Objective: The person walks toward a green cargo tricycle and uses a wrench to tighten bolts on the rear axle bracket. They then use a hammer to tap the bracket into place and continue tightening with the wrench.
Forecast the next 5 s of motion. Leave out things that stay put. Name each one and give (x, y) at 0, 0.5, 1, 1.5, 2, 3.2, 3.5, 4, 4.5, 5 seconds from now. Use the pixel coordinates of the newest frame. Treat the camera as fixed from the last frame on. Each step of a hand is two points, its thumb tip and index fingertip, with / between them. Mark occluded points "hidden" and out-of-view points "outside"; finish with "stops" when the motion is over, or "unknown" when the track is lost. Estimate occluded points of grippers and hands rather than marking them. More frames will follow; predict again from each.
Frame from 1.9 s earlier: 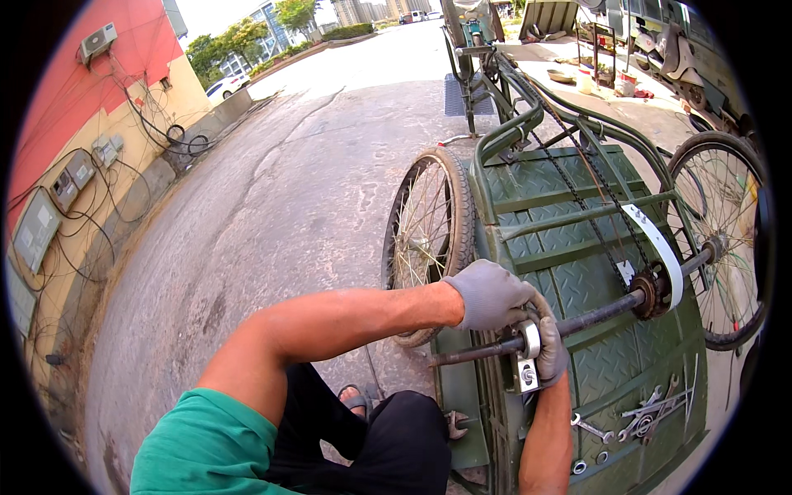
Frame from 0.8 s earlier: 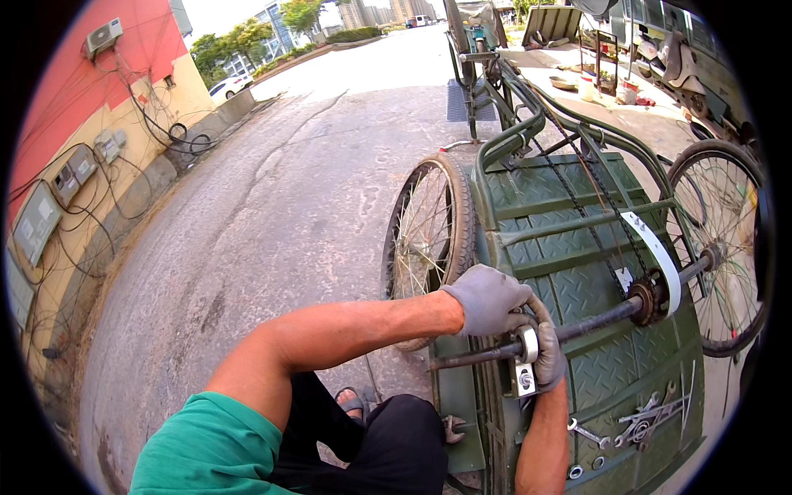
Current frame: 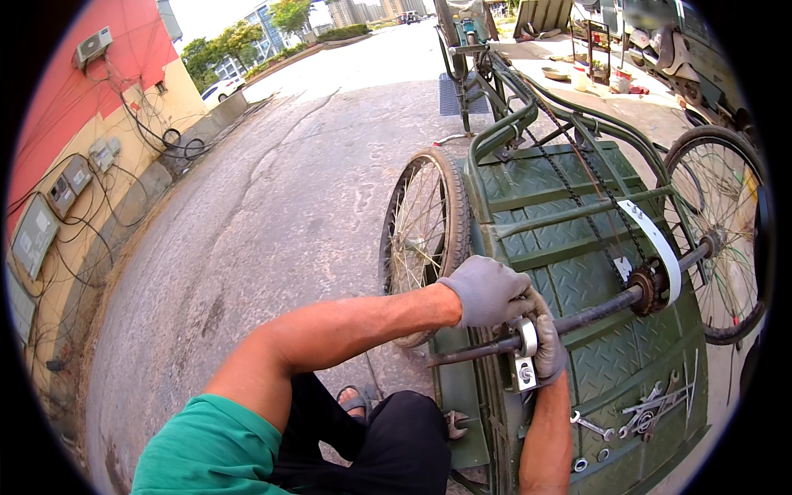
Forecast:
silver bearing bracket: (526, 340) (520, 337) (522, 339) (523, 342) (523, 340) (524, 340) (522, 339) (520, 339) (503, 334) (498, 295)
silver bolt with washer: hidden (510, 307) (510, 307) (510, 310) hidden hidden (475, 327) hidden hidden hidden
left hand: (521, 305)/(516, 293) (476, 286)/(481, 297) (506, 288)/(508, 303) (511, 300)/(517, 310) (486, 293)/(505, 301) (491, 316)/(498, 314) (469, 325)/(479, 324) (514, 297)/(508, 312) (477, 295)/(478, 297) (577, 377)/(576, 371)
right hand: (544, 318)/(521, 285) (540, 316)/(520, 284) (541, 316)/(523, 283) (538, 315)/(528, 284) (539, 314)/(525, 285) (541, 315)/(527, 283) (537, 314)/(523, 282) (536, 313)/(522, 283) (523, 309)/(509, 283) (517, 304)/(507, 283)

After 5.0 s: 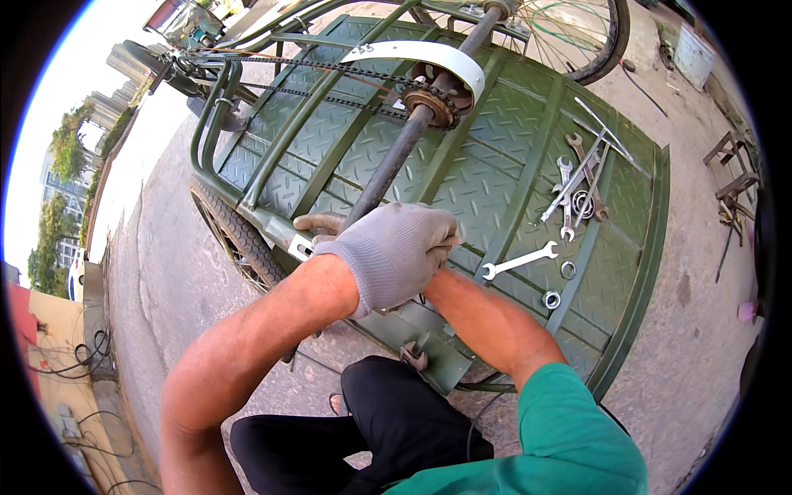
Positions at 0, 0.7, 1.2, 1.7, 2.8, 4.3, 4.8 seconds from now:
T-handle socket wrench: (316, 361) (316, 361) (316, 361) (316, 361) (324, 367) (211, 354) (291, 342)
silver bearing bracket: (303, 249) (364, 288) (313, 278) (328, 267) (334, 269) stops
left hand: (436, 251)/(432, 244) (335, 231)/(344, 196) (254, 340)/(261, 326) (269, 319)/(278, 309) (292, 364)/(294, 357) (129, 273)/(152, 241) (234, 281)/(237, 253)
right hand: (308, 249)/(300, 232) (327, 251)/(315, 233) (340, 226)/(327, 216) (360, 209)/(372, 234) (429, 219)/(398, 239) (415, 231)/(375, 240) (413, 232)/(375, 239)

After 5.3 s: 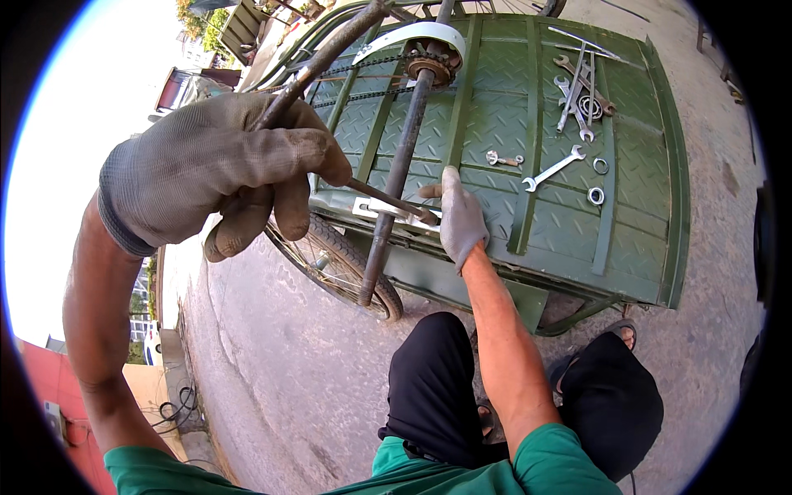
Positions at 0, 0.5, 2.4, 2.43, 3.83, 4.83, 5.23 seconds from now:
T-handle socket wrench: (353, 183) (370, 182) (321, 162) (329, 156) (363, 171) (347, 159) (354, 156)
left hand: (319, 133)/(312, 176) (307, 43)/(320, 170) (334, 145)/(350, 135) (348, 151)/(357, 141) (397, 194)/(412, 156) (392, 195)/(395, 177) (399, 188)/(413, 173)
right hand: (449, 171)/(424, 199) (450, 171)/(426, 201) (448, 169)/(424, 196) (449, 168)/(424, 195) (443, 172)/(422, 196) (430, 176)/(414, 200) (436, 178)/(421, 203)

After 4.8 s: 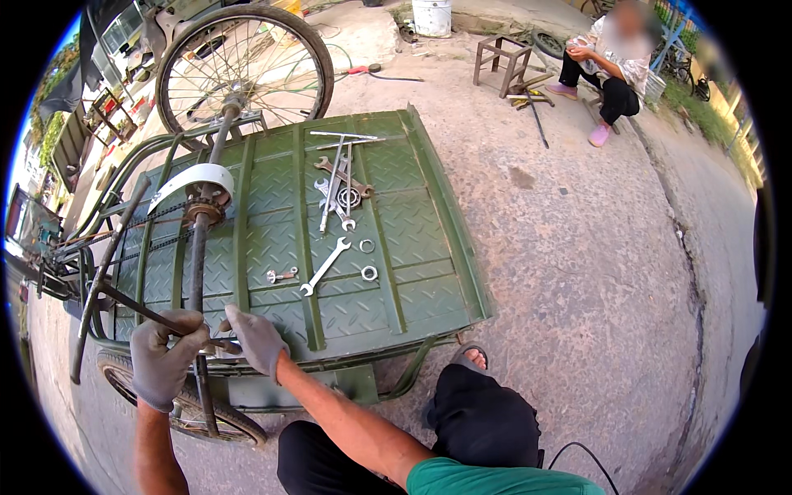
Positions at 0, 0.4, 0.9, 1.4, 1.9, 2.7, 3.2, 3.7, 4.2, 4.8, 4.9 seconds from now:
T-handle socket wrench: (155, 317) (159, 313) (168, 296) (167, 295) (155, 306) (176, 283) (164, 293) (165, 300) (168, 280) (155, 300) (155, 300)
left hand: (197, 337)/(196, 321) (200, 330)/(207, 314) (215, 319)/(209, 302) (209, 321)/(192, 290) (196, 322)/(186, 296) (209, 319)/(196, 294) (200, 324)/(190, 298) (195, 327)/(200, 308) (193, 301)/(188, 280) (185, 305)/(179, 290) (185, 310)/(186, 292)

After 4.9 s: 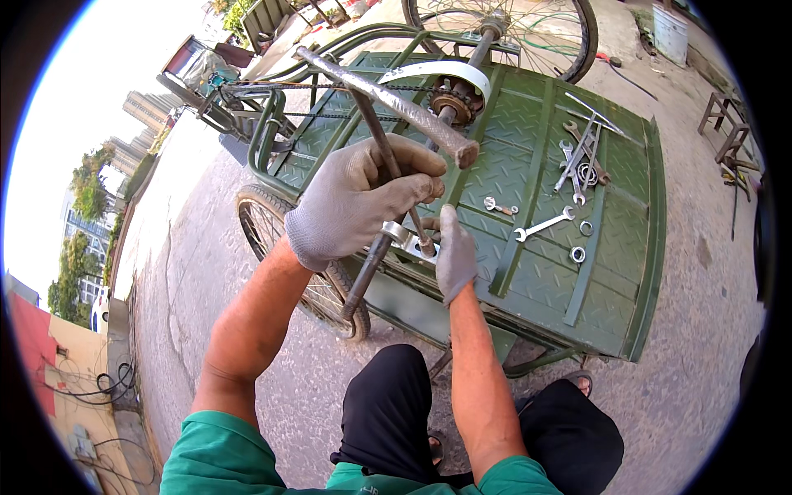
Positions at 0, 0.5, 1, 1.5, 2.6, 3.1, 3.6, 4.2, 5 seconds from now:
T-handle socket wrench: (390, 158) (401, 155) (397, 155) (389, 158) (402, 148) (392, 152) (390, 134) (433, 112) (420, 138)
left hand: (426, 185)/(430, 169) (435, 186)/(427, 160) (434, 177)/(421, 160) (421, 202)/(424, 175) (439, 176)/(441, 155) (436, 180)/(430, 150) (417, 163)/(408, 152) (454, 123)/(452, 115) (429, 142)/(430, 137)
right hand: (450, 207)/(421, 228) (447, 206)/(422, 227) (447, 207)/(421, 228) (447, 207)/(419, 228) (446, 208)/(423, 229) (446, 207)/(421, 228) (445, 209)/(422, 227) (443, 213)/(421, 226) (430, 238)/(426, 231)

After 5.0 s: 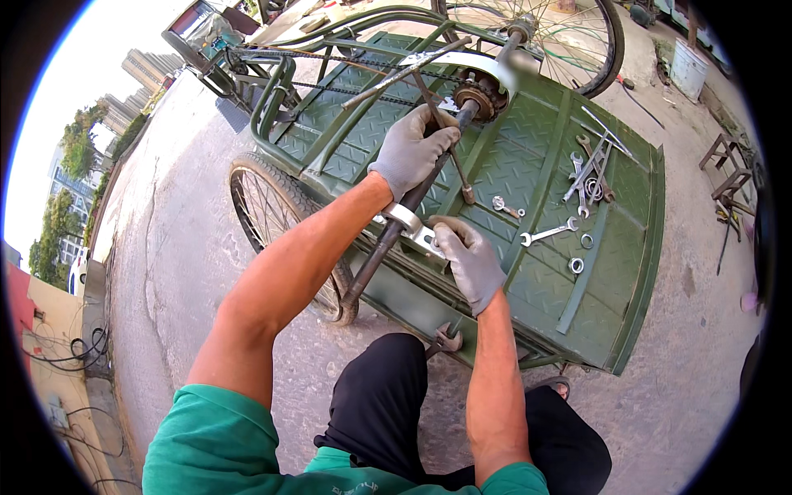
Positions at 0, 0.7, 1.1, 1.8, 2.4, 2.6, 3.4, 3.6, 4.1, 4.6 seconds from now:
T-handle socket wrench: (441, 126) (467, 133) (457, 130) (446, 136) (500, 158) (521, 170) stops
silver bearing bracket: (402, 219) (402, 219) (402, 219) (402, 219) (402, 219) (410, 214) (394, 202) (394, 202) (398, 202) (400, 196)
steel axle with sprocket: (423, 186) (423, 186) (423, 186) (423, 186) (423, 186) (423, 186) (411, 160) stops
silver bolt with washer: (437, 243) (463, 239) (454, 235) (444, 236) (443, 231) (450, 232) hidden hidden hidden hidden
left hand: (451, 132)/(452, 127) (471, 134)/(470, 128) (454, 127)/(454, 119) (438, 122)/(442, 117) (482, 126)/(471, 134) (357, 164)/(378, 164) (284, 231)/(301, 226) (286, 229)/(305, 225) (289, 227)/(307, 226) (282, 223)/(301, 221)
right hand: (439, 230)/(433, 221) (457, 241)/(468, 229) (453, 240)/(459, 228) (442, 240)/(443, 229) (434, 235)/(434, 225) (442, 235)/(443, 226) (430, 239)/(436, 205) (433, 237)/(438, 204) (433, 241)/(433, 202) (444, 235)/(446, 223)

